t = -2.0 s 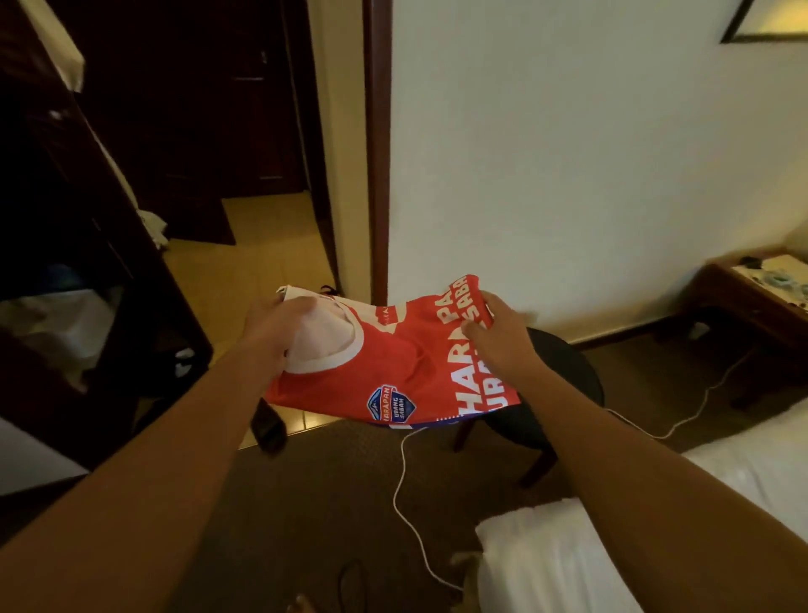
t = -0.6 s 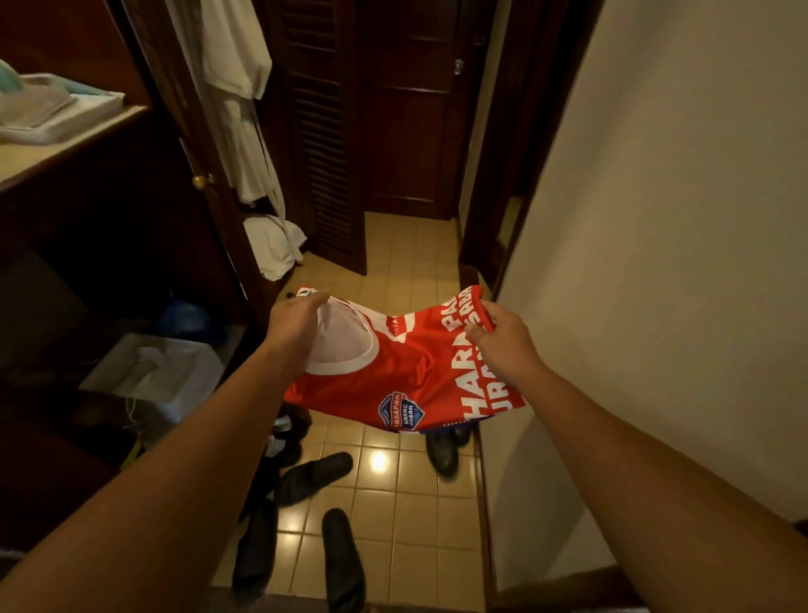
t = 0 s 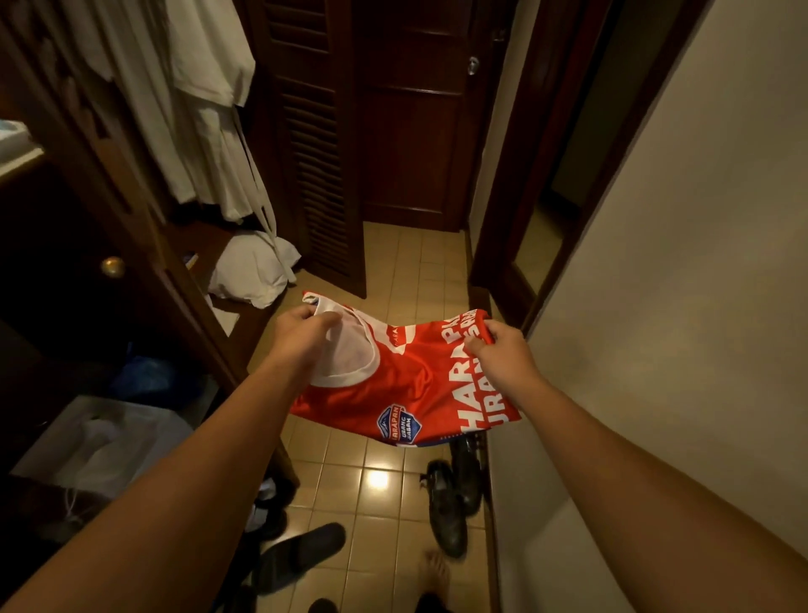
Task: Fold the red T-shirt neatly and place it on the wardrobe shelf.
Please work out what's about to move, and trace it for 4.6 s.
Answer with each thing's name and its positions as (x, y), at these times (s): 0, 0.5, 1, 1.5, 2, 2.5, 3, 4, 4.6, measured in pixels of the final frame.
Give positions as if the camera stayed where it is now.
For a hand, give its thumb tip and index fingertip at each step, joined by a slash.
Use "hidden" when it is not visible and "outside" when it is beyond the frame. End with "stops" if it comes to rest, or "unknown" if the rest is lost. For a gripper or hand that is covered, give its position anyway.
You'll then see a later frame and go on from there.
red T-shirt with white lettering: (407, 377) (392, 272) (342, 199) (320, 165) (286, 141) (218, 162) (195, 231) (145, 260) (148, 266)
left hand: (335, 309)/(331, 306) (331, 242)/(329, 243) (294, 185)/(289, 189) (270, 159)/(267, 162) (235, 148)/(236, 148) (178, 170)/(165, 178) (156, 245)/(148, 242) (107, 277)/(109, 281) (124, 300)/(101, 305)
right hand: (470, 331)/(474, 322) (435, 240)/(441, 231) (376, 174)/(378, 169) (343, 145)/(340, 146) (294, 124)/(289, 125) (228, 144)/(221, 144) (199, 211)/(194, 210) (152, 237)/(147, 234) (166, 244)/(166, 245)

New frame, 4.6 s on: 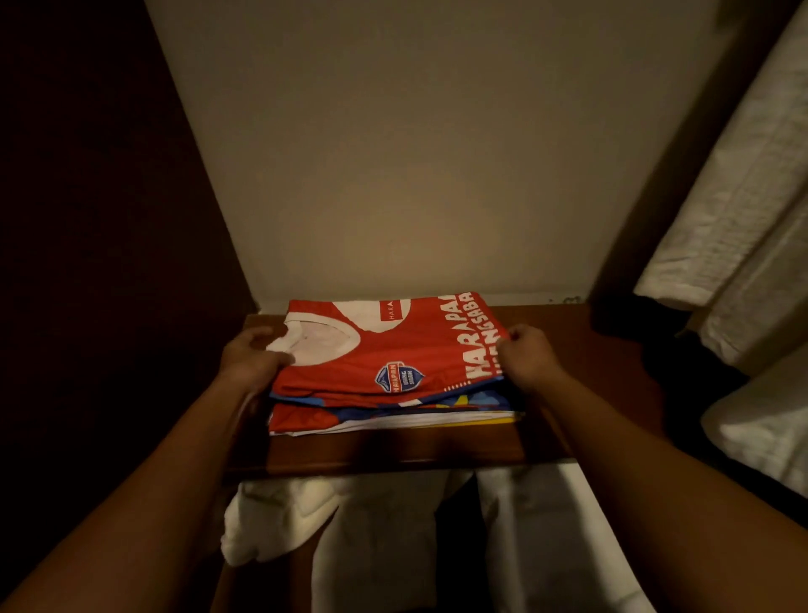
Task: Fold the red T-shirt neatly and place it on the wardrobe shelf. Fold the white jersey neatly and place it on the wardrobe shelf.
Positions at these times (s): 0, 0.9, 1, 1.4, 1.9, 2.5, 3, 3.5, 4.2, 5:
left hand: (295, 361)/(274, 333) (377, 381)/(356, 345) (378, 388)/(359, 356) (368, 385)/(347, 360) unknown
right hand: (500, 339)/(501, 340) (430, 376)/(442, 332) (438, 378)/(450, 346) (455, 366)/(461, 352) unknown

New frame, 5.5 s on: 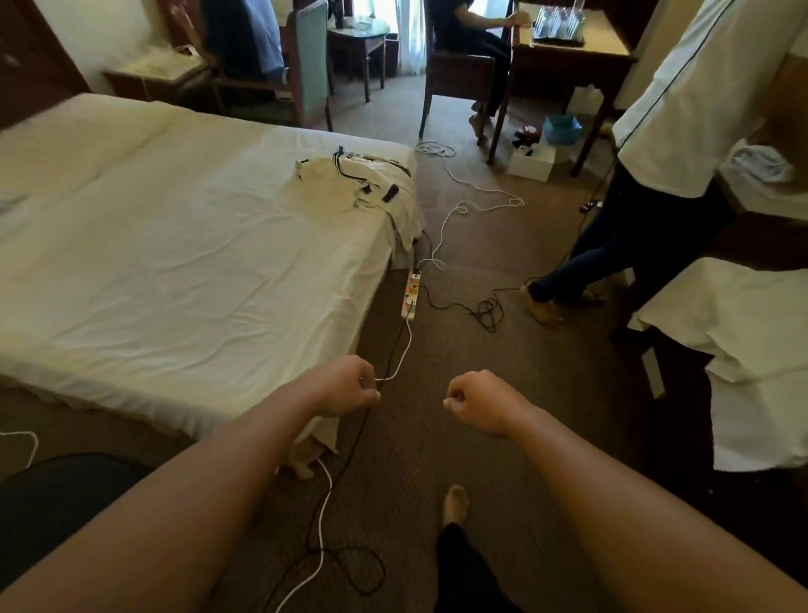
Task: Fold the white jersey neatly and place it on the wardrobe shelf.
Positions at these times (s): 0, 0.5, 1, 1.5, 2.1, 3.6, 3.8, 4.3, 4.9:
white football jersey with navy trim: (372, 177) (372, 177) (372, 177) (372, 177) (375, 172) (187, 53) outside outside outside
left hand: (377, 394)/(370, 395) (387, 252)/(382, 257) (338, 173)/(333, 180) (313, 121)/(308, 125) (300, 131)/(299, 136) outside outside outside outside
right hand: (447, 401)/(449, 407) (442, 250)/(446, 257) (384, 174)/(391, 180) (351, 140)/(357, 147) (334, 146)/(337, 149) outside outside outside outside

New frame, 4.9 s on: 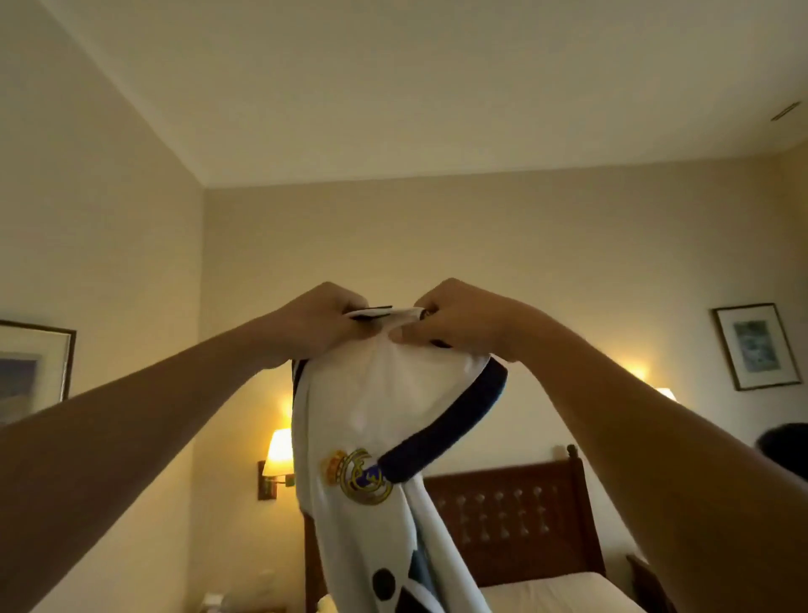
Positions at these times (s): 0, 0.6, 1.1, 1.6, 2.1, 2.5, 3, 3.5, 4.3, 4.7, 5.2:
white football jersey with navy trim: (385, 531) (363, 606) outside outside outside outside outside outside outside outside outside
left hand: (384, 323)/(362, 344) (391, 338)/(365, 358) (337, 355)/(315, 381) (274, 413)/(262, 434) outside outside outside outside outside unknown
right hand: (389, 332)/(423, 342) (406, 487)/(403, 472) (344, 510)/(342, 492) (379, 538)/(369, 554) (358, 587)/outside outside outside outside outside unknown

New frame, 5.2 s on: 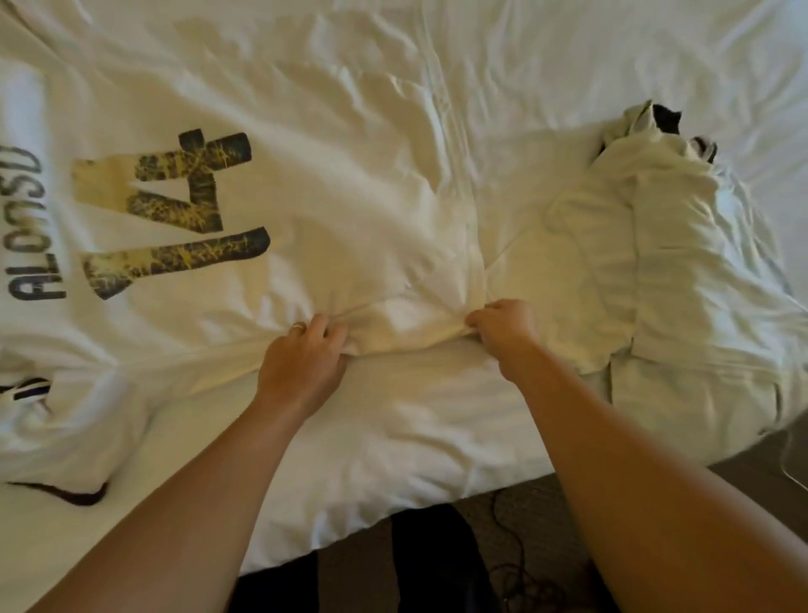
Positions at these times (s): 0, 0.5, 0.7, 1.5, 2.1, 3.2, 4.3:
white football jersey with navy trim: (246, 202) (227, 207) (202, 213) (129, 240) (134, 248) (140, 219) (137, 216)
left hand: (329, 361)/(327, 345) (283, 367)/(279, 358) (111, 384)/(105, 376) outside/(37, 506) (7, 494)/outside outside outside
right hand: (471, 322)/(473, 325) (436, 341)/(440, 344) (277, 387)/(284, 399) (110, 471)/(125, 470) (143, 473)/(176, 490) outside (158, 350)/(165, 334)

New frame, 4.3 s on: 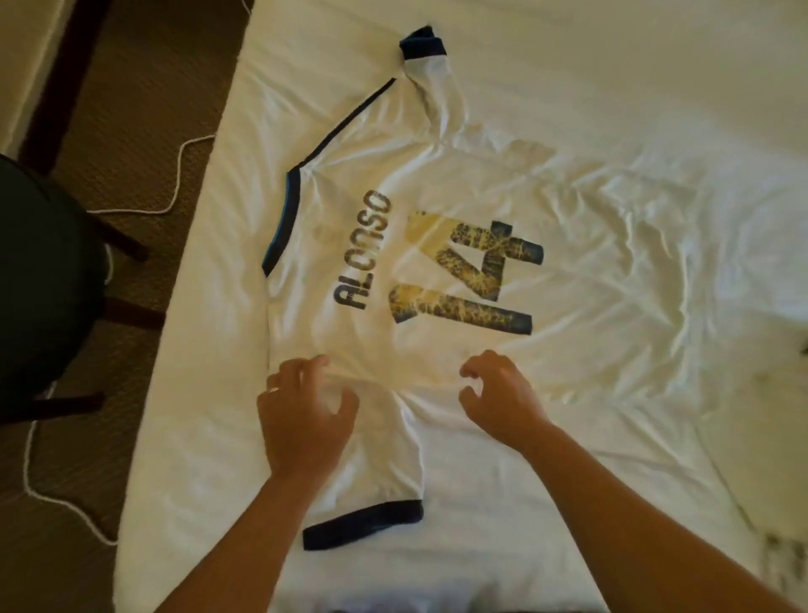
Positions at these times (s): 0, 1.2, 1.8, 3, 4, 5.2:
white football jersey with navy trim: (492, 278) (519, 284) (505, 246) (517, 237) (501, 239) (488, 241)
left hand: (346, 384)/(325, 362) (402, 401)/(420, 415) (433, 260)/(447, 274) (536, 311)/(520, 269) (401, 230)/(408, 234) (325, 271)/(304, 267)
right hand: (465, 388)/(462, 373) (669, 444)/(654, 434) (679, 321)/(667, 320) (602, 318)/(615, 283) (493, 286)/(488, 284) (370, 179)/(345, 158)

